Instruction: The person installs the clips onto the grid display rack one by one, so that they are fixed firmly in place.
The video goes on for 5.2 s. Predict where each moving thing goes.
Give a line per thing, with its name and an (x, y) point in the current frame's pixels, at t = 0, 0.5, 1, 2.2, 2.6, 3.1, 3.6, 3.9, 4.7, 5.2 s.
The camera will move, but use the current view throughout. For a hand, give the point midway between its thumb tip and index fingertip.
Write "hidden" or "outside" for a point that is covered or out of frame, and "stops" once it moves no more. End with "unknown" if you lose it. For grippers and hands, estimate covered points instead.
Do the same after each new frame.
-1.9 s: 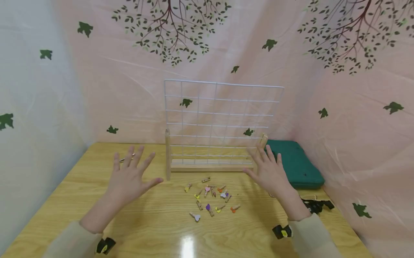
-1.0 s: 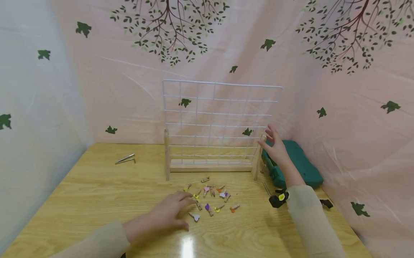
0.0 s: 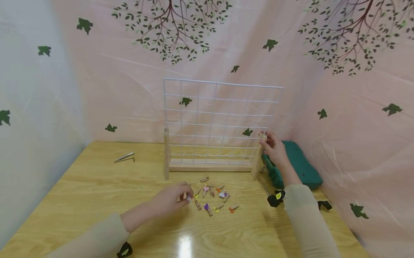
pale blue heart clip: (188, 199) (173, 161) (159, 125) (164, 125) stops
yellow heart clip: (187, 188) (187, 188) (187, 188) (187, 188) (187, 186) (184, 185) (176, 162) (165, 133) (164, 115) (164, 115)
left hand: (192, 201) (166, 144) (155, 122) (189, 184) (189, 187) (185, 185) (174, 160) (160, 131) (161, 113) (176, 138)

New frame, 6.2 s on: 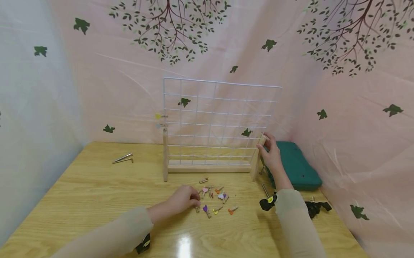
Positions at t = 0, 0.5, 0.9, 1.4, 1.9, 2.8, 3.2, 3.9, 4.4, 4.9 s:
yellow heart clip: (197, 208) (190, 206) (180, 167) (160, 112) (160, 102) stops
yellow heart clip: (200, 192) (200, 192) (200, 192) (200, 192) (200, 192) (200, 192) (200, 192) (194, 187) (177, 140) (157, 90)
left hand: (201, 203) (193, 198) (181, 164) (156, 108) (155, 98) (188, 153) (198, 192) (194, 187) (175, 138) (152, 89)

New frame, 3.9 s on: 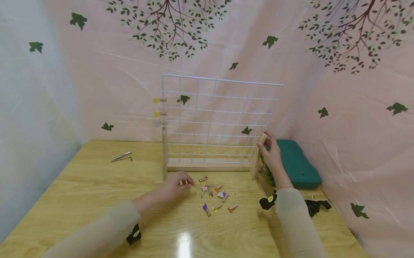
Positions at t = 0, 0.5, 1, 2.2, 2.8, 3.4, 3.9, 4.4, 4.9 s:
yellow heart clip: (193, 186) (175, 138) (155, 88) (159, 86) stops
purple heart clip: (206, 209) (206, 209) (206, 209) (206, 209) (207, 209) (202, 194) (179, 120) (171, 71) (173, 68)
left hand: (194, 185) (174, 137) (150, 86) (185, 134) (208, 204) (205, 194) (183, 118) (171, 60) (174, 59)

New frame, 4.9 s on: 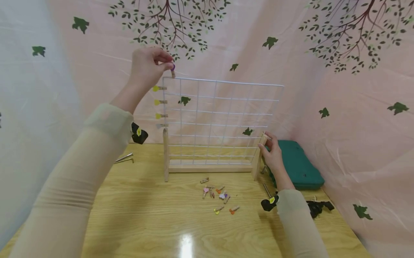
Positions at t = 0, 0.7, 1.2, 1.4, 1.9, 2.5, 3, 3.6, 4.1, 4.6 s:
light pink heart clip: (205, 191) (205, 191) (205, 191) (205, 191) (205, 193) (198, 163) (186, 87) (188, 71) stops
left hand: (173, 61) (185, 77) (207, 165) (207, 181) (206, 192) (201, 161) (188, 81) (191, 65) (190, 67) (195, 79)

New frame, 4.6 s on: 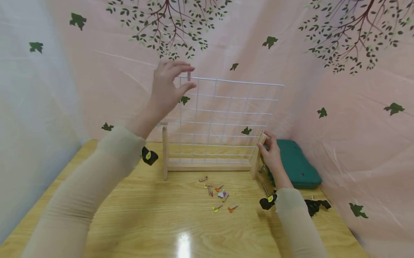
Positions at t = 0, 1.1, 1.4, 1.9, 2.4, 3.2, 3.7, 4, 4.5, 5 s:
orange heart clip: (203, 179) (203, 179) (201, 181) (199, 184) (198, 171) (198, 92) (204, 70) (208, 76) stops
left hand: (197, 79) (207, 175) (206, 179) (202, 180) (201, 169) (202, 85) (208, 60) (213, 67) (198, 62) (160, 89)

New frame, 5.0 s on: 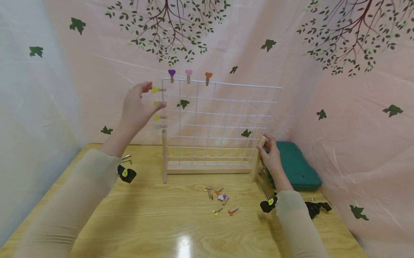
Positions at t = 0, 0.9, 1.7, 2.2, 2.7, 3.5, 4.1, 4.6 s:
magenta heart clip: (210, 195) (210, 195) (210, 195) (210, 195) (210, 195) (210, 196) (230, 121) (230, 78)
left hand: (160, 92) (169, 143) stops
right hand: (261, 139) (261, 140) (262, 140) (261, 147) (222, 183) (209, 196) (230, 120) (230, 76)

